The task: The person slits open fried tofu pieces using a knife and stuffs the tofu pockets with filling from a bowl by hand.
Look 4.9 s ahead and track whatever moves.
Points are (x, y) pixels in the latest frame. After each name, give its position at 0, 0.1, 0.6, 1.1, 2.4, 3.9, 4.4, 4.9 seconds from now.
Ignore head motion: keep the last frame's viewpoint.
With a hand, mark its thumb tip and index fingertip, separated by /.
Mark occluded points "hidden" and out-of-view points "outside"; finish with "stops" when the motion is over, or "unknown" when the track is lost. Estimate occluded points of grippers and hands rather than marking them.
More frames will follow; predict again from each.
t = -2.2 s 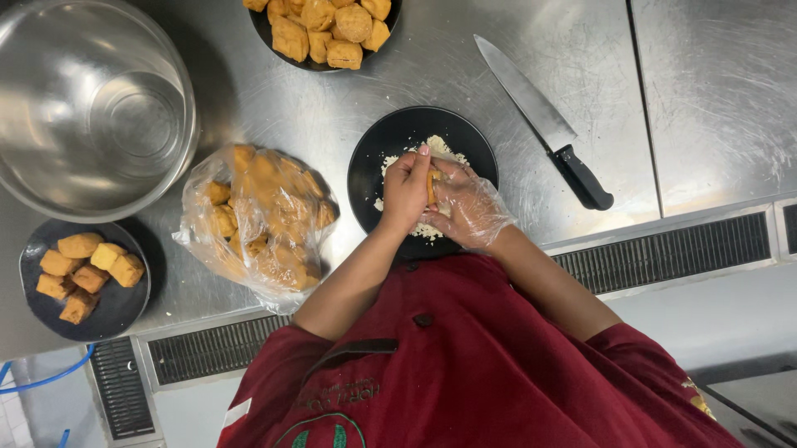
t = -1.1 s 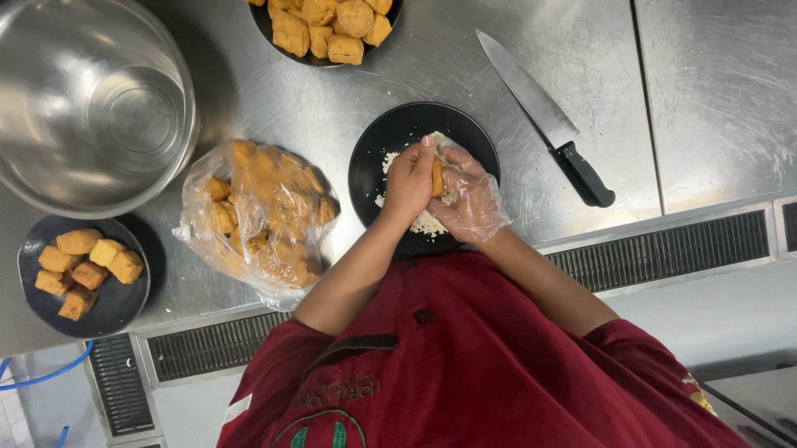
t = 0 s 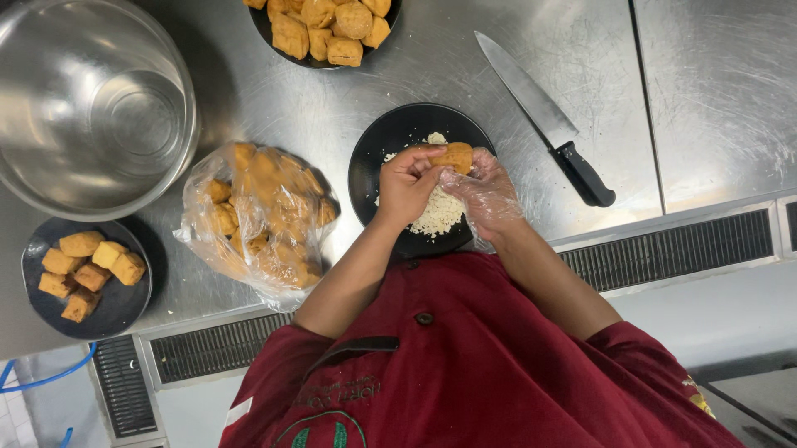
golden fried tofu piece: (453, 158) (451, 156) (452, 157) (443, 165) (443, 162) (431, 169) stops
right hand: (444, 175)/(452, 159) (446, 174)/(450, 157) (449, 172)/(456, 162) (440, 185)/(433, 161) (443, 177)/(434, 164) (432, 189)/(433, 159) (433, 192)/(440, 178) (435, 189)/(439, 182)

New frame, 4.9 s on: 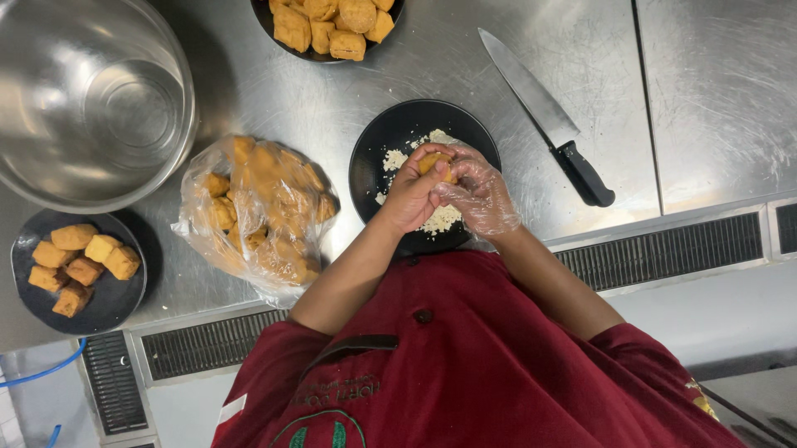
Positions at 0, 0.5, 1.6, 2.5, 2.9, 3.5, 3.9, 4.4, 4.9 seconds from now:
golden fried tofu piece: (437, 167) (436, 168) (435, 182) (432, 178) (435, 185) (437, 178) stops
left hand: (440, 162)/(447, 153) (442, 161)/(448, 154) (432, 163)/(450, 161) (424, 147)/(441, 163) (432, 153)/(446, 164) (433, 147)/(452, 160) (423, 139)/(454, 175) (442, 190)/(449, 155) (442, 188)/(450, 155)
right hand: (440, 187)/(444, 180) (438, 188)/(444, 176) (432, 201)/(441, 178) (426, 204)/(438, 186) (427, 205)/(441, 190) (443, 187)/(450, 178) (449, 188)/(453, 151) (445, 194)/(452, 173) (428, 208)/(431, 174)

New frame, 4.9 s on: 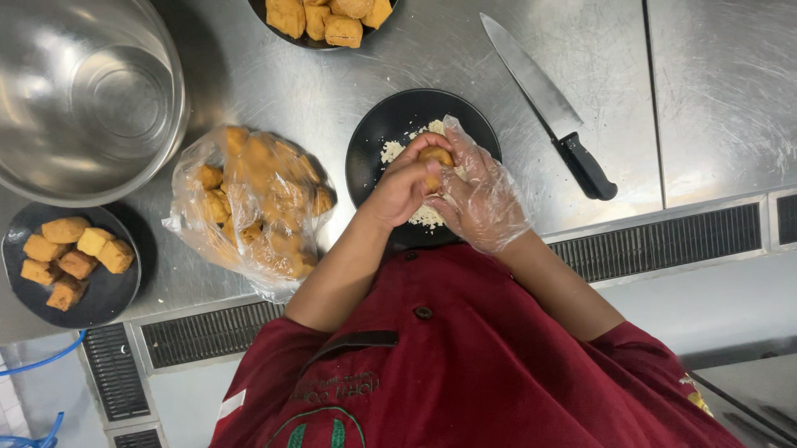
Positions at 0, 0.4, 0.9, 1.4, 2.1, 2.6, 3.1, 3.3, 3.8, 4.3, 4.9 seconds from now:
left hand: (444, 180)/(453, 146) (424, 132)/(440, 145) (416, 131)/(434, 142) (426, 138)/(445, 150) (401, 126)/(439, 158) (443, 134)/(459, 139) (426, 124)/(447, 148) (429, 124)/(451, 147) (432, 126)/(460, 147) stops
right hand: (430, 201)/(434, 166) (434, 193)/(442, 161) (437, 192)/(440, 159) (436, 196)/(439, 165) (429, 200)/(433, 185) (442, 183)/(444, 163) (432, 189)/(441, 162) (430, 194)/(447, 164) (431, 189)/(451, 149) (430, 190)/(449, 153) (433, 191)/(453, 157)

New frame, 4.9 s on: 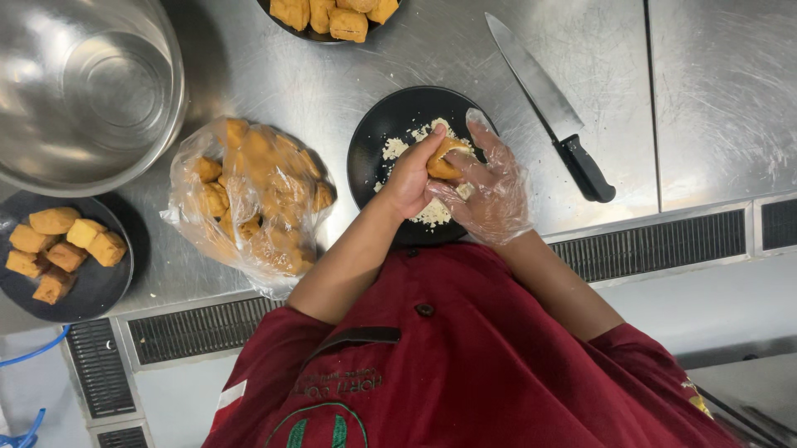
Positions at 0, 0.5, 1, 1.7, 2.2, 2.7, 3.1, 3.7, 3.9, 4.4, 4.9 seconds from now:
golden fried tofu piece: (448, 159) (448, 178) (450, 180) (449, 178) (443, 179) (441, 179) (436, 161) (451, 161) (444, 161) (444, 166) (438, 166)
left hand: (432, 125)/(459, 142) (448, 148)/(462, 157) (454, 143)/(469, 165) (452, 136)/(466, 174) (448, 133)/(457, 170) (447, 135)/(451, 178) (432, 131)/(451, 149) (448, 136)/(449, 139) (438, 136)/(447, 137) (436, 131)/(446, 144) (406, 129)/(441, 153)
right hand: (432, 188)/(453, 154) (434, 204)/(450, 176) (438, 208)/(448, 182) (434, 204)/(446, 177) (453, 192)/(455, 183) (453, 189)/(458, 182) (467, 180)/(472, 167) (447, 188)/(453, 157) (442, 186)/(442, 160) (442, 194)/(439, 171) (432, 194)/(440, 182)

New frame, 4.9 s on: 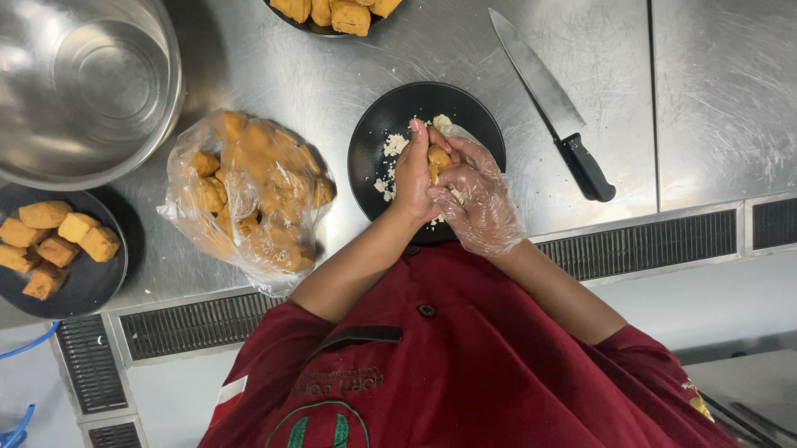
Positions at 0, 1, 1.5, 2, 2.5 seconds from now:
golden fried tofu piece: (438, 163) (451, 169) stops
left hand: (407, 124)/(441, 149) (452, 140)/(465, 150) (450, 144)/(463, 154) stops
right hand: (432, 191)/(441, 179) (446, 188)/(455, 161) (444, 191)/(445, 171) (447, 191)/(449, 170) (445, 195)/(452, 171)

